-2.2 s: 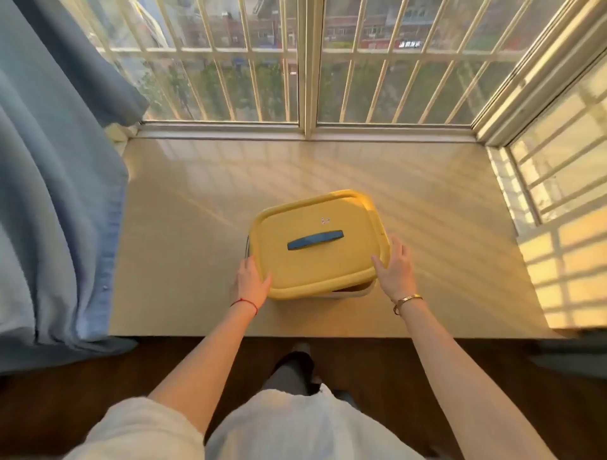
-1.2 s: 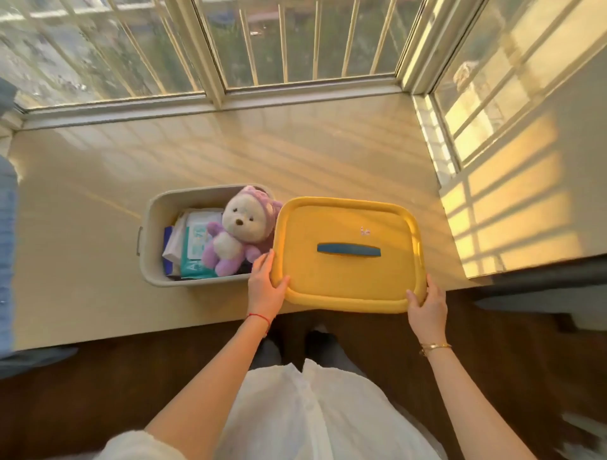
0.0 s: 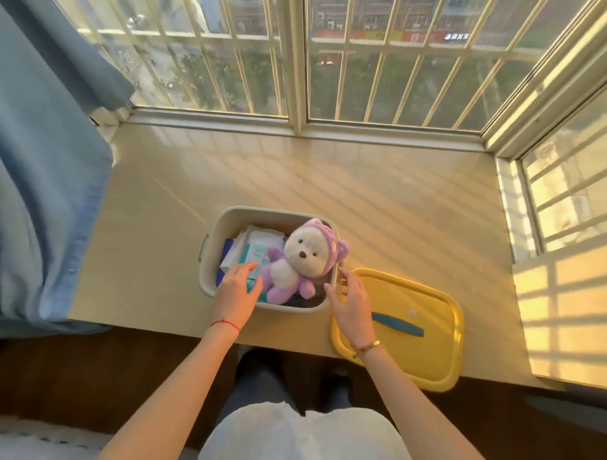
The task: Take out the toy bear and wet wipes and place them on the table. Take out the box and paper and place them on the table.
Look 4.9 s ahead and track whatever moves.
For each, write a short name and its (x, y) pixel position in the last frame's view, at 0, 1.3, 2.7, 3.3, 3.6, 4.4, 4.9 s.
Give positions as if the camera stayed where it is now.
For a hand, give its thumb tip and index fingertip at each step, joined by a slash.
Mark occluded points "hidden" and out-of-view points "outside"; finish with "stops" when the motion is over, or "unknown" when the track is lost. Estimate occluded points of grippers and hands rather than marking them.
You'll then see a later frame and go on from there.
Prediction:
purple plush bear: (299, 263) (303, 258) (156, 208) stops
teal wet wipes pack: (258, 254) (267, 261) (118, 207) (112, 206) stops
long white box: (235, 250) (235, 250) (235, 250) (235, 250) (235, 250) (244, 241) (247, 249)
white box with blue stripe: hidden hidden (316, 263) (316, 263) (316, 263) (312, 260) (299, 256)
left hand: (261, 277)/(257, 264) (267, 265)/(256, 236) (102, 203)/(95, 190) (90, 201)/(89, 191) (102, 203)/(104, 194) (243, 252)/(236, 236) (243, 252)/(232, 229)
right hand: (325, 285)/(336, 269) (288, 258)/(323, 255) (135, 206)/(160, 204) (138, 209)/(159, 200) (165, 227)/(180, 215) (296, 263)/(321, 250) (285, 262)/(309, 245)

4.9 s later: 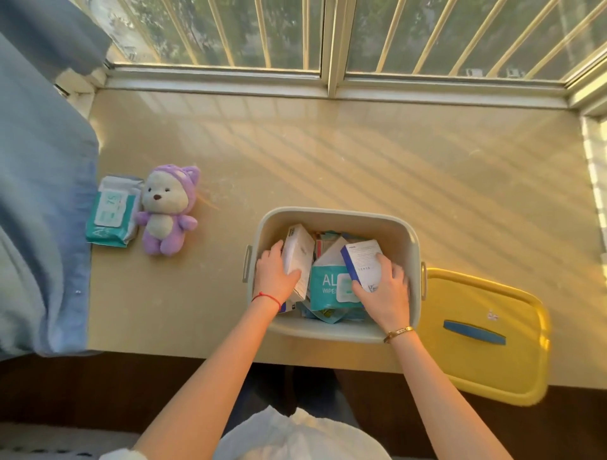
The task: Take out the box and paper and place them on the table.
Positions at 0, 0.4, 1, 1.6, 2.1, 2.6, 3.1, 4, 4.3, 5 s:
teal wet wipes pack: (335, 287) (335, 287) (335, 287) (335, 287) (335, 287) (335, 287) (340, 287) (276, 246) (160, 227) (102, 201)
long white box: (298, 261) (223, 246) (82, 290) (95, 295) (90, 295) stops
white box with blue stripe: (363, 266) (317, 254) (167, 283) (154, 296) (155, 311) stops
white box with blue stripe and red stamp: (272, 274) (272, 274) (272, 274) (272, 274) (272, 274) (272, 274) (281, 270) (173, 256) (124, 286) (144, 292)
left hand: (298, 270)/(279, 239) (214, 269)/(195, 240) (58, 312)/(51, 286) (70, 310)/(67, 289) (89, 291)/(93, 271) (277, 281)/(271, 255) (295, 288)/(269, 261) (164, 277)/(140, 240) (110, 304)/(100, 272) (109, 297)/(112, 280)
right hand: (353, 280)/(380, 255) (294, 274)/(336, 236) (130, 305)/(177, 275) (122, 301)/(164, 284) (187, 312)/(212, 294) (345, 291)/(362, 269) (350, 294)/(355, 263) (275, 247)/(297, 240) (154, 222)/(184, 222) (89, 191)/(119, 198)

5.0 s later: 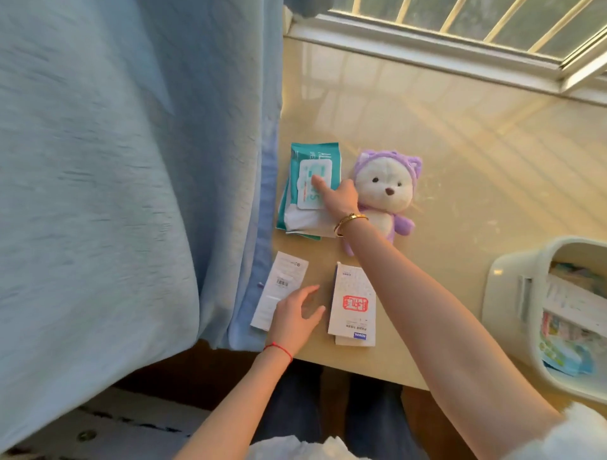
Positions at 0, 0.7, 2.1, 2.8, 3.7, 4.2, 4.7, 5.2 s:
long white box: (575, 305) (575, 305) (604, 314) outside (527, 338) (451, 308) (287, 293) (282, 293)
red-edged printed packet: hidden hidden (577, 316) (553, 303) (426, 323) (409, 317) stops
left hand: (324, 307)/(317, 284) (378, 290)/(376, 269) (564, 327)/(546, 305) (543, 310)/(540, 295) (440, 343)/(418, 322) (390, 328)/(386, 306) (236, 329)/(237, 312) (267, 331)/(266, 313)
right hand: (312, 176)/(327, 186) (462, 276)/(471, 254) outside outside (548, 348)/(550, 331) (461, 313)/(474, 305) (286, 297)/(305, 291) (316, 301)/(331, 284)

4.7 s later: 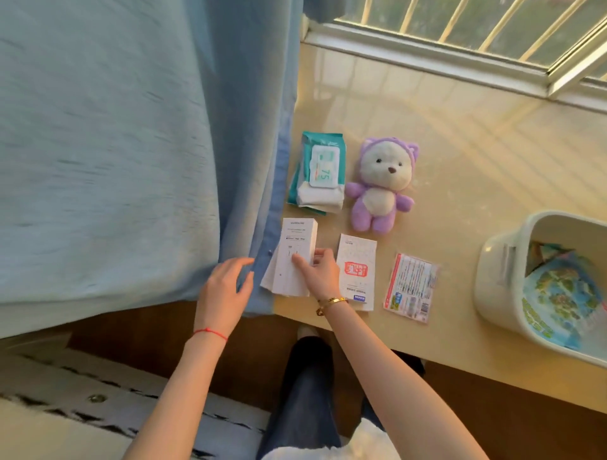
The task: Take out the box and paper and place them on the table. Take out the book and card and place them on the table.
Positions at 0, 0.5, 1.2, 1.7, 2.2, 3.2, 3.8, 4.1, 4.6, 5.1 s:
blue booklet with island globe picture: (561, 299) (561, 299) (561, 299) (561, 299) (566, 296) (557, 265) (440, 202) (439, 205) (439, 213) (438, 219)
red-edged printed packet: hidden hidden hidden hidden (581, 284) outside (454, 294) (415, 291) stops
left hand: (250, 274)/(251, 261) (278, 275)/(277, 260) (558, 303)/(559, 283) (557, 299)/(540, 277) (540, 285)/(534, 280) (546, 288)/(529, 269) (432, 214)/(430, 204) (424, 217)/(428, 207) (424, 224)/(424, 208) (434, 238)/(433, 226)
right hand: (295, 255)/(311, 253) (321, 256)/(335, 244) outside (602, 310)/outside (594, 301)/(599, 289) outside (476, 281)/(479, 278) (440, 283)/(440, 283) (438, 285)/(445, 276) (482, 284)/(487, 269)

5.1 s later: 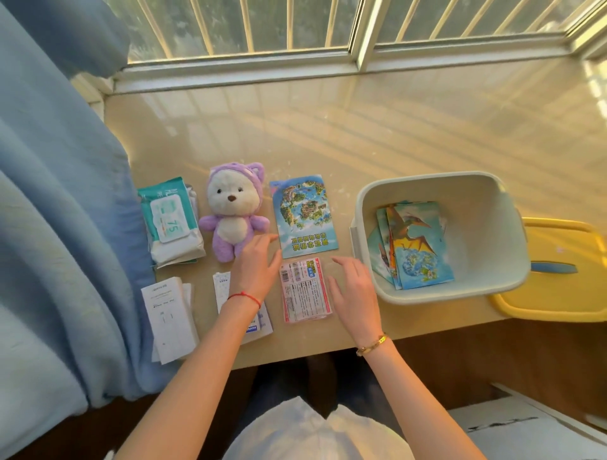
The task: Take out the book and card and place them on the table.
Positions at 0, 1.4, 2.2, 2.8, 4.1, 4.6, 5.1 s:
blue pterosaur booklet: (419, 245) (418, 244) (445, 237) (454, 236) (314, 194) (300, 215) (294, 215)
red-edged printed packet: hidden hidden (401, 249) (405, 244) (299, 284) (302, 289) (320, 288)
left hand: (279, 249)/(278, 237) (396, 244)/(386, 237) (386, 250)/(381, 242) (400, 251)/(395, 252) (291, 305)/(281, 287) (293, 308)/(285, 294) (304, 268)/(297, 256)
right hand: (329, 275)/(332, 258) (429, 246)/(438, 233) (466, 236)/(466, 225) (478, 232)/(482, 215) (334, 190)/(336, 181) (315, 218)/(322, 205) (350, 205)/(351, 185)

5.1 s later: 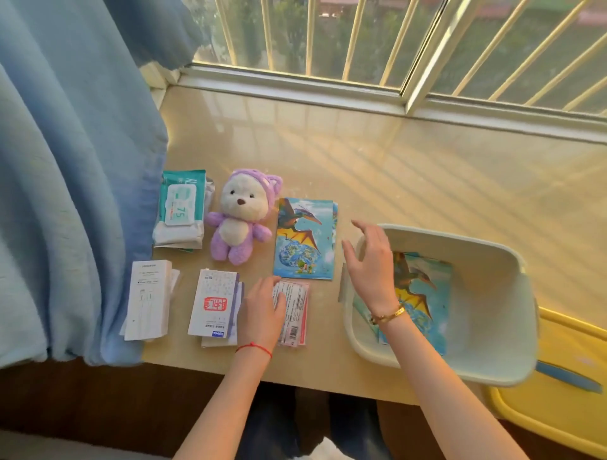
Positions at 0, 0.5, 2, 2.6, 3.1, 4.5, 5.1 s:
blue pterosaur booklet: (421, 299) (421, 299) (478, 302) (336, 241) (293, 238) (304, 243) (304, 243)
orange printed packet: hidden hidden (378, 287) (268, 296) (286, 319) (263, 314) (263, 314)
left hand: (282, 291)/(281, 276) (397, 282)/(395, 266) (390, 290)/(392, 282) (251, 305)/(255, 295) (255, 319)/(260, 312) (323, 300)/(323, 285) (389, 282)/(388, 265)
right hand: (345, 241)/(353, 221) (445, 305)/(464, 292) (492, 293)/(498, 284) (360, 234)/(366, 226) (314, 237)/(321, 227) (417, 282)/(420, 268) (416, 307)/(437, 294)

